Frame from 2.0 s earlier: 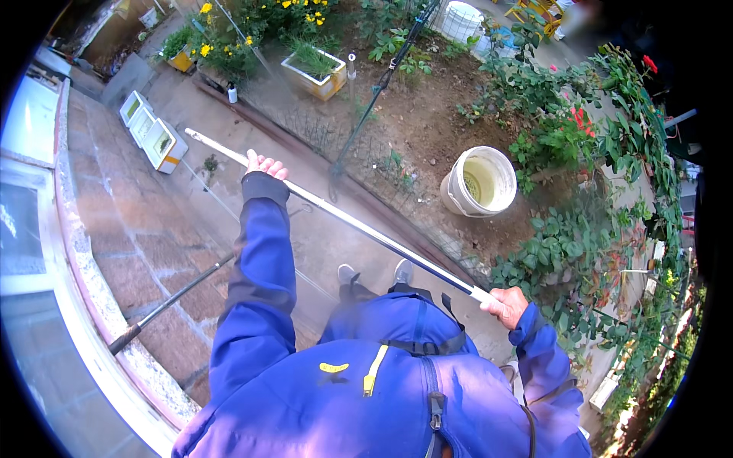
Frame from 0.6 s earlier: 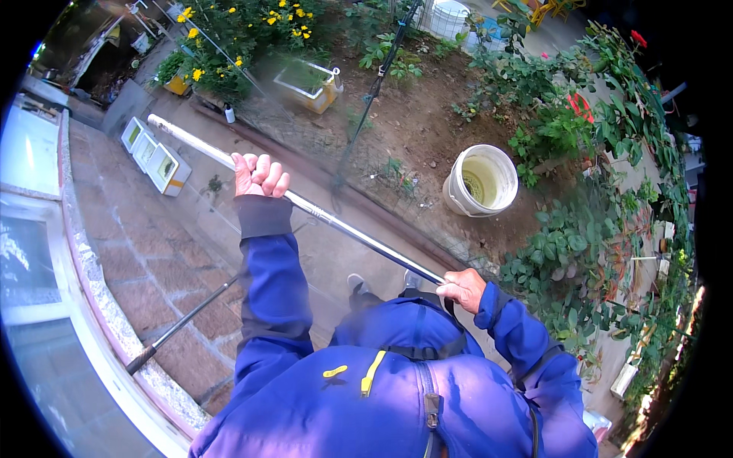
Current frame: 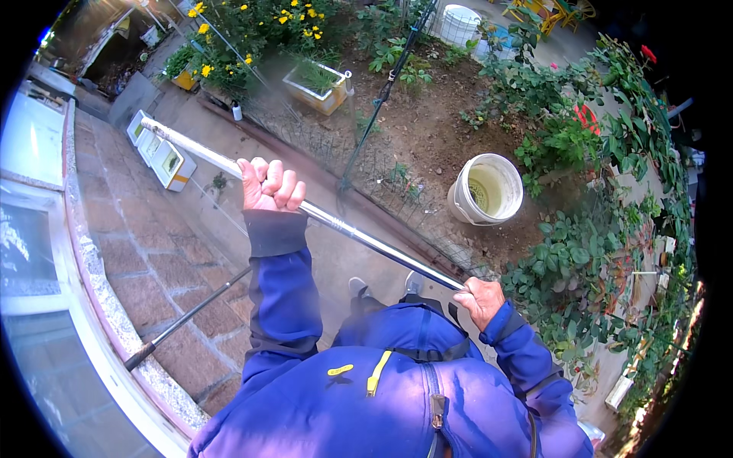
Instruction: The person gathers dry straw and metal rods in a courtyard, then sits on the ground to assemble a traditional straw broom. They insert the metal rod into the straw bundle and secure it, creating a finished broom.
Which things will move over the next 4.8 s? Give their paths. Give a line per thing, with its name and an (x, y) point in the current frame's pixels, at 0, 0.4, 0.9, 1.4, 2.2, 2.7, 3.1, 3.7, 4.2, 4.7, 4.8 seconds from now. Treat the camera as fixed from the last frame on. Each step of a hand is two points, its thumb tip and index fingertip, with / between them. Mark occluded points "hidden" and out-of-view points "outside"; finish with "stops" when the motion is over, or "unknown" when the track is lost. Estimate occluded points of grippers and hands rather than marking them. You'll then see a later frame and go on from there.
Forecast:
silver metal rod with white grip: (328, 220) (324, 218) (361, 193) (385, 185) (405, 176) (400, 189) (413, 215) (434, 248) (424, 254) (433, 247) (436, 249)
left hand: (238, 162)/(262, 179) (245, 159)/(266, 177) (315, 167)/(341, 153) (362, 173)/(379, 162) (393, 161)/(411, 166) (374, 145)/(396, 148) (387, 162)/(398, 167) (336, 167)/(347, 167) (371, 194)/(379, 189) (393, 204)/(397, 200) (396, 205)/(400, 202)
right hand: (460, 297)/(471, 295) (457, 305)/(464, 306) (454, 296)/(459, 305) (468, 296)/(473, 292) (477, 301)/(487, 299) (461, 338)/(470, 338) (464, 359)/(475, 360) (526, 340)/(529, 335) (499, 364)/(506, 359) (514, 355)/(518, 348) (514, 352)/(517, 346)

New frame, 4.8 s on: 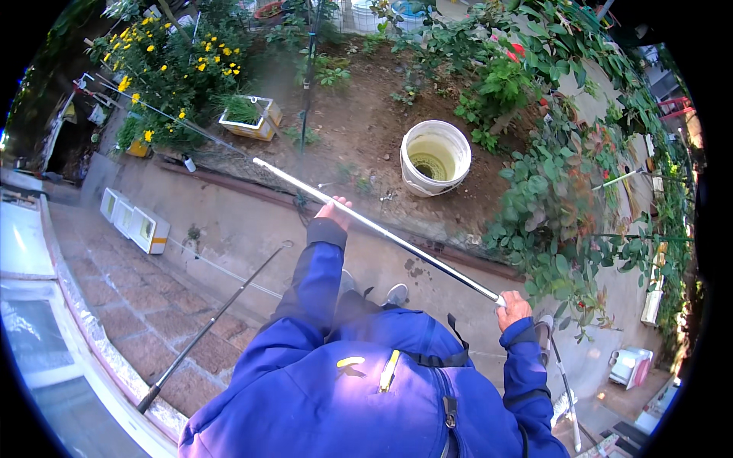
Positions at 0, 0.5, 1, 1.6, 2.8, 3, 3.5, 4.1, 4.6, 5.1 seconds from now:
silver metal rod with white grip: (378, 229) (413, 245) (412, 272) (405, 272) (447, 346) (456, 370) (513, 373) (553, 370) (577, 361) (593, 360)
left hand: (330, 201)/(334, 197) (324, 200)/(332, 200) (329, 230)/(335, 231) (360, 234)/(368, 235) (364, 243)/(364, 247) (376, 244)/(374, 247) (458, 320)/(466, 318) (524, 353)/(521, 349) (554, 315)/(552, 311) (575, 328)/(570, 328)
right hand: (502, 306)/(503, 299) (507, 299)/(517, 298) (500, 340)/(503, 343) (493, 359)/(492, 366) (453, 416)/(461, 416) (428, 421)/(429, 426) (466, 410)/(460, 414) (506, 406)/(499, 412) (537, 405)/(533, 410) (562, 397)/(560, 402)

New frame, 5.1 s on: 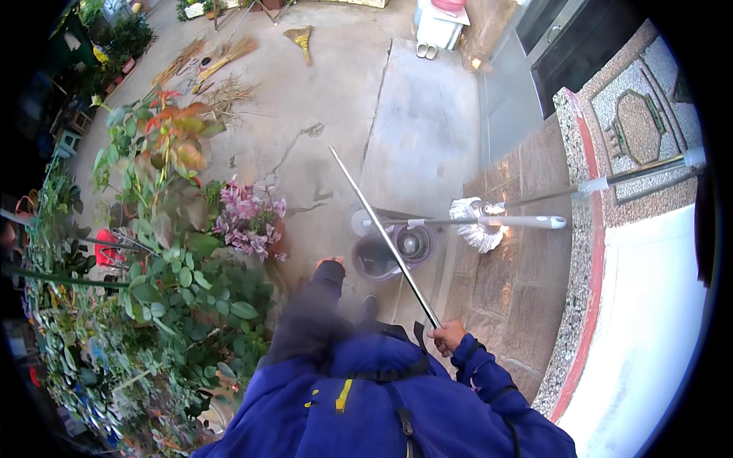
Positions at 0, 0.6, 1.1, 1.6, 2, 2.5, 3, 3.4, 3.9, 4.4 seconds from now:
silver metal rod with white grip: (387, 239) (343, 159) (306, 91) (302, 49) (293, 42) (257, 34) (222, 25) (202, 19) (197, 27) (190, 38)
left hand: (341, 258)/(343, 261) (320, 178)/(319, 183) (284, 108)/(291, 119) (214, 143)/(225, 151) (219, 150)/(231, 157) (200, 144)/(210, 150) (173, 108)/(181, 114) (157, 131)/(165, 140) (141, 142)/(148, 146) (116, 114)/(119, 120)
right hand: (430, 334)/(437, 336) (399, 256)/(412, 256) (361, 150)/(372, 151) (349, 73)/(359, 73) (341, 52)/(349, 52) (291, 36)/(299, 36) (232, 27)/(232, 29) (203, 19)/(203, 20) (195, 31)/(195, 31) (187, 43)/(187, 43)

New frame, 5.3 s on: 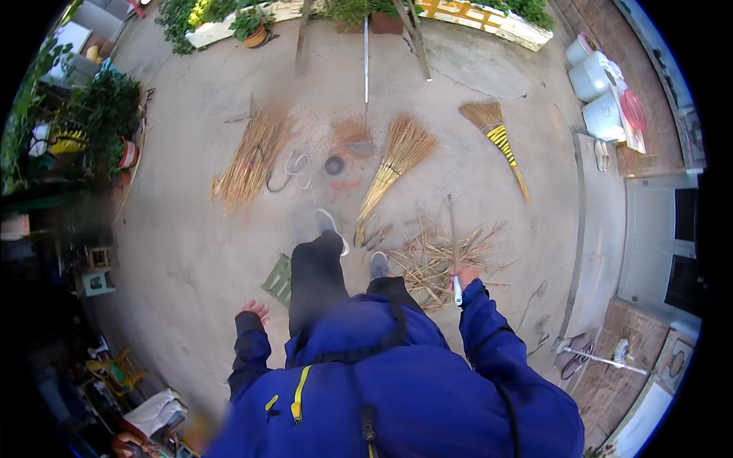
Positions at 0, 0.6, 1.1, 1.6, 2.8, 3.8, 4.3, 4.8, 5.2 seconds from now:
silver metal rod with white grip: (455, 246) (413, 256) (411, 241) (414, 253) (433, 243) (365, 236) (352, 228) (368, 238) (388, 267)
wire-bound straw broom head: (392, 168) (392, 168) (392, 168) (392, 168) (398, 150) (369, 164) (366, 168) (368, 169) (368, 183)
left hand: (245, 299)/(252, 300) (248, 193)/(250, 199) (309, 173)/(305, 174) (363, 196)/(360, 191) (393, 174)/(398, 173) (361, 194)/(370, 196) (358, 201)/(368, 203) (357, 201)/(365, 199) (352, 218)/(362, 218)
right hand: (452, 270)/(453, 274) (390, 293)/(392, 296) (380, 302)/(385, 301) (388, 315)/(392, 314) (388, 323)/(388, 332) (326, 315)/(330, 318) (327, 282)/(326, 282) (333, 296)/(338, 298) (369, 323)/(369, 323)

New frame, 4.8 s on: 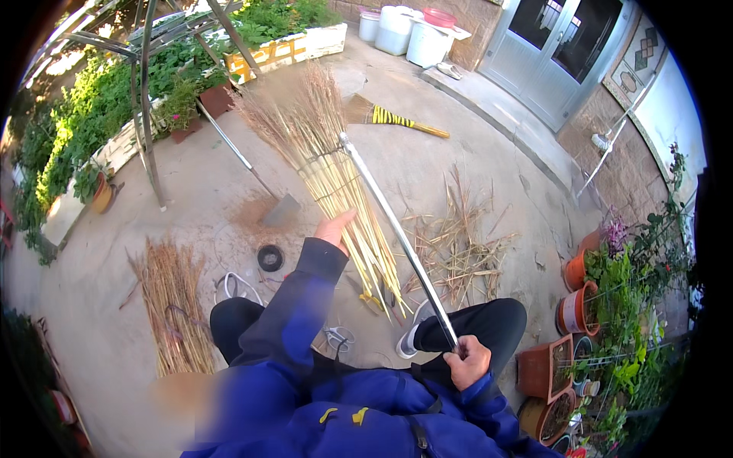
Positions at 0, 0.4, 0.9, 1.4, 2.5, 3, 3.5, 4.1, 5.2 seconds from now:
silver metal rod with white grip: (405, 244) (454, 256) (488, 223) (510, 176) (437, 325) (443, 320) (431, 325) (434, 322) (458, 322)
wire-bound straw broom head: (324, 168) (352, 152) (384, 139) (369, 149) (330, 185) (327, 189) (325, 182) (331, 178) (312, 178)
left hand: (351, 209)/(356, 203) (378, 208)/(387, 201) (437, 247)/(440, 224) (398, 208)/(412, 197) (352, 208)/(357, 205) (349, 212)/(352, 209) (351, 216)/(351, 209) (354, 213)/(357, 206) (345, 210)/(346, 205)
right hand: (450, 354)/(459, 348) (516, 322)/(517, 321) (494, 266)/(497, 261) (524, 259)/(529, 255) (489, 413)/(504, 411) (486, 418)/(498, 417) (484, 415)/(498, 413) (487, 404)/(498, 402) (505, 380)/(511, 378)

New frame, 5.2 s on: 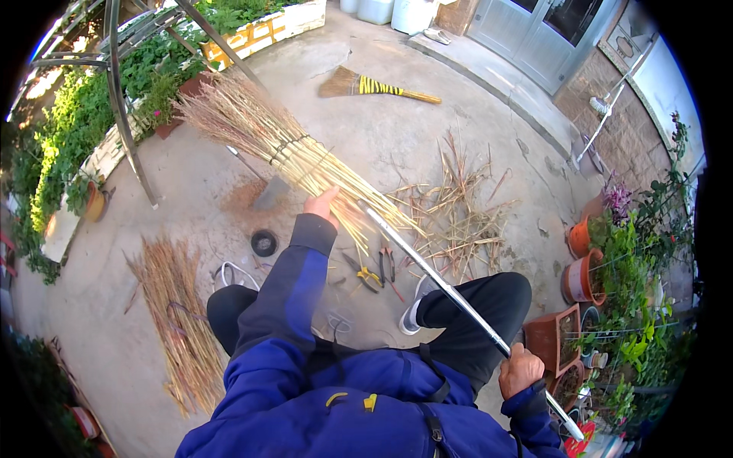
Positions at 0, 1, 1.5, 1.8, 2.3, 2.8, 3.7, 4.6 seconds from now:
silver metal rod with white grip: (458, 300) (453, 270) (458, 260) (427, 260) (405, 291) (418, 255) (401, 262) (434, 239)
wire-bound straw broom head: (298, 157) (288, 91) (285, 38) (186, 69) (218, 118) (246, 108) (239, 120) (251, 132)
left hand: (333, 188)/(335, 182) (335, 134)/(337, 123) (358, 114)/(352, 84) (211, 83)/(228, 70) (252, 144)/(249, 129) (282, 153)/(295, 126) (288, 174)/(284, 150) (287, 173)/(282, 155)
right hand: (510, 362)/(515, 360) (504, 353)/(515, 353) (498, 363)/(507, 362) (494, 359)/(502, 358) (496, 374)/(504, 372) (490, 355)/(499, 354) (482, 359)/(491, 355) (508, 334)/(517, 333)

